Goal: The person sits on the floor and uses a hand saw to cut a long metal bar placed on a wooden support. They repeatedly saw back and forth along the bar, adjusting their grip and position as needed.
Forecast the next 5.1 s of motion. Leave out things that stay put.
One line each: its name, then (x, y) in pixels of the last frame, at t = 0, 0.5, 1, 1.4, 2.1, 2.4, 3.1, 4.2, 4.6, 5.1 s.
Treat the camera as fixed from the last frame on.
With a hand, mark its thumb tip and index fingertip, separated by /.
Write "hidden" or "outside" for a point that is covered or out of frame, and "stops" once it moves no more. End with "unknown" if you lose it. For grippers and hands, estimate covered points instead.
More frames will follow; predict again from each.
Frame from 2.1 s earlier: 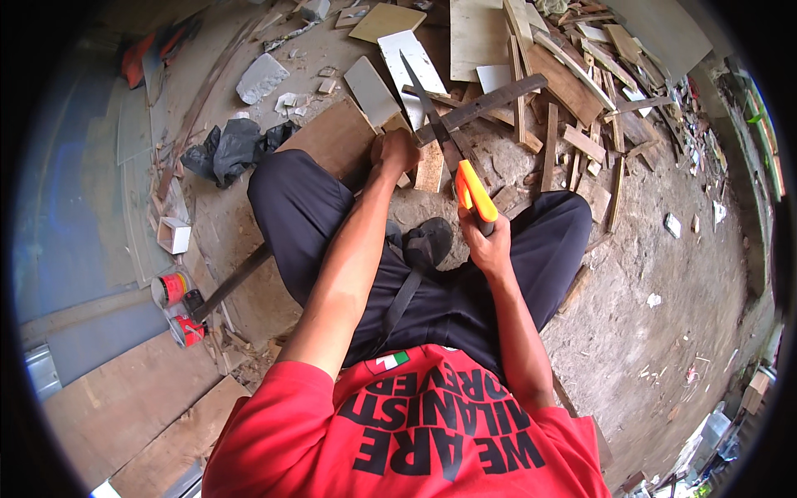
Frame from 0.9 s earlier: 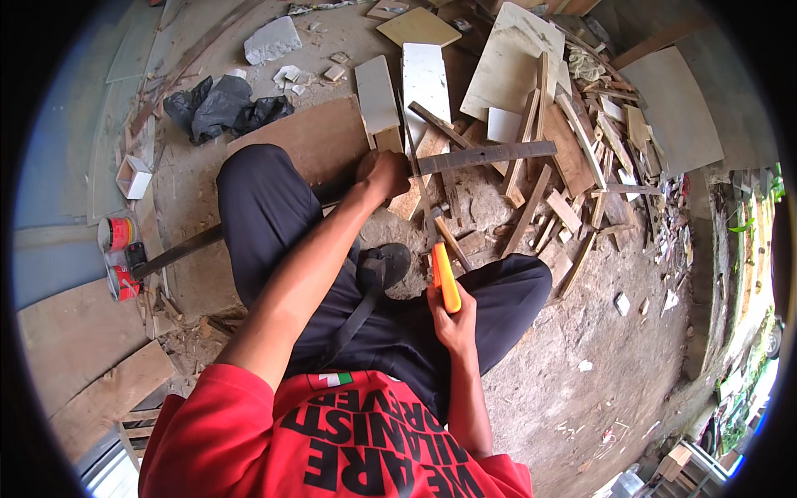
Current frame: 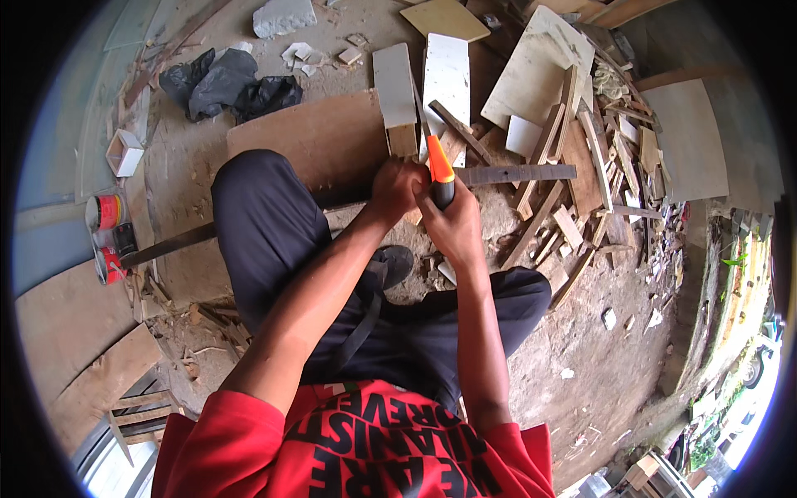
hand saw with orange handle: (433, 144) (463, 324) (450, 206) (445, 214) (463, 314) (443, 165) (440, 148) (468, 322) (435, 134) (464, 296)
long dark bar: (476, 176) (466, 178) (473, 172) (465, 167) (468, 176) (482, 161) (484, 163) (467, 164) (482, 163) (457, 173)
left hand: (424, 186)/(430, 188) (406, 188)/(405, 189) (420, 179)/(406, 185) (400, 181)/(395, 182) (408, 173)/(402, 181) (415, 176)/(414, 176) (419, 175)/(417, 174) (408, 178)/(403, 175) (418, 170)/(415, 170) (402, 180)/(396, 177)
right hand: (427, 186)/(432, 188) (461, 384)/(463, 386) (444, 262)/(448, 261) (445, 273)/(447, 276) (458, 362)/(459, 371) (435, 214)/(441, 208) (439, 194)/(444, 196) (464, 374)/(466, 379) (435, 184)/(437, 180) (470, 354)/(470, 355)

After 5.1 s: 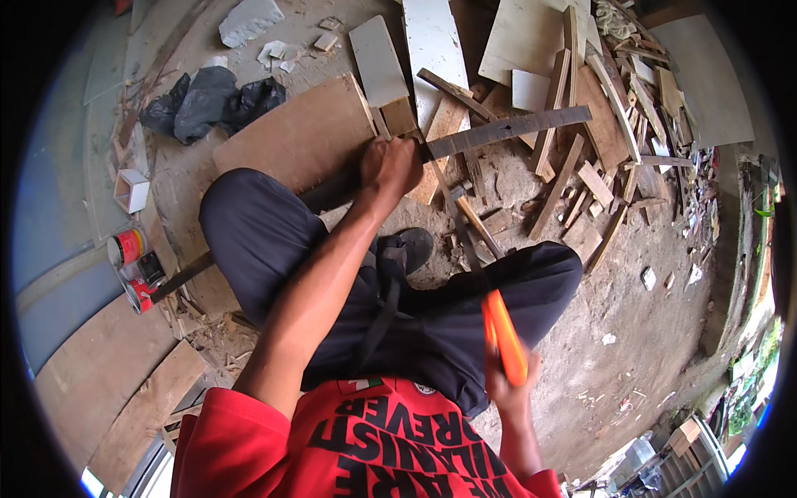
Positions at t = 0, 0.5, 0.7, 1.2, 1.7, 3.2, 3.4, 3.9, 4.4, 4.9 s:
hand saw with orange handle: (482, 280) (397, 87) (403, 88) (417, 91) (414, 99) (500, 200) (500, 196) (500, 187) (491, 209) (468, 209)
long dark bar: (466, 139) (491, 116) (483, 98) (507, 115) (510, 121) (445, 135) (445, 135) (445, 127) (451, 117) (463, 113)
left hand: (407, 156)/(401, 154) (410, 144)/(394, 128) (400, 128)/(387, 111) (417, 145)/(403, 124) (425, 153)/(406, 137) (427, 158)/(400, 132) (426, 158)/(408, 129) (426, 145)/(412, 121) (427, 133)/(412, 120) (415, 124)/(399, 131)
right hand: (493, 344)/(492, 345) (393, 120)/(408, 126) (371, 91)/(385, 80) (421, 132)/(441, 118) (417, 113)/(441, 107) (541, 245)/(517, 254) (542, 243)/(518, 253) (536, 236)/(512, 248) (502, 257)/(490, 272) (476, 262)/(474, 267)

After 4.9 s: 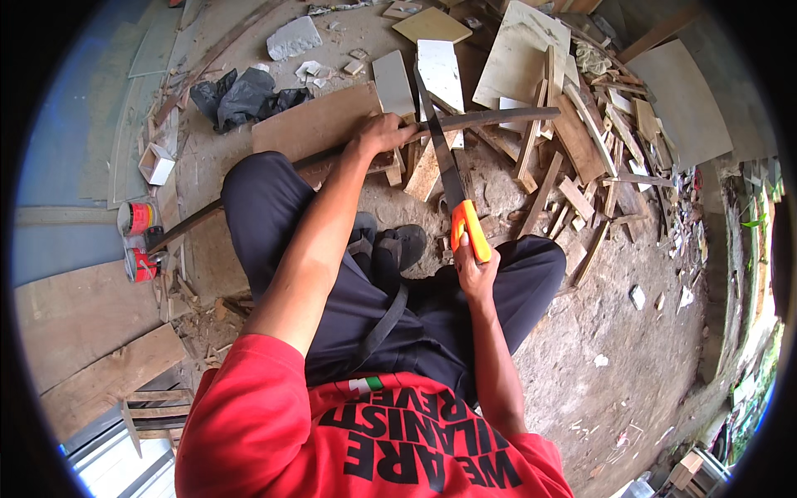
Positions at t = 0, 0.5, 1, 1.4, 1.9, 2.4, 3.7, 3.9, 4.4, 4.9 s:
hand saw with orange handle: (455, 190) (453, 216) (461, 222) (458, 205) (451, 181) (439, 158) (455, 215) (430, 109) (473, 258) (453, 197)
left hand: (415, 127)/(401, 136) (420, 129)/(398, 134) (426, 132)/(398, 134) (427, 132)/(402, 135) (425, 134)/(403, 139) (411, 144)/(400, 139) (405, 145)/(402, 149) (409, 145)/(408, 141) (402, 151)/(400, 153) (408, 146)/(401, 146)
right hand: (461, 236)/(459, 245) (455, 261)/(459, 269) (470, 269)/(473, 277) (469, 250)/(471, 267) (458, 222)/(459, 237) (447, 201)/(448, 208) (464, 261)/(463, 278) (437, 138)/(442, 155) (481, 306)/(482, 317) (459, 240)/(461, 255)

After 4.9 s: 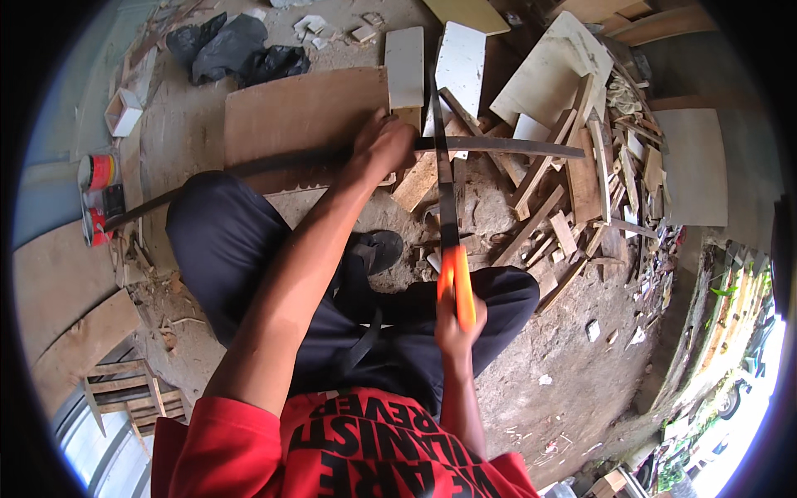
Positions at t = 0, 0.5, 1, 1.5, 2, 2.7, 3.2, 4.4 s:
hand saw with orange handle: (450, 234) (451, 130) (458, 301) (451, 187) (455, 138) (449, 167) (450, 305) (449, 152)
long dark bar: (466, 143) (485, 140) (462, 135) (466, 136) (484, 143) (466, 140) (457, 142) (466, 144)
right hand: (446, 286)/(444, 299) (456, 166)/(455, 182) (460, 349)/(458, 358) (450, 238)/(448, 247) (459, 186)/(454, 183) (449, 215)/(448, 225) (450, 358)/(449, 360) (446, 202)/(445, 215)

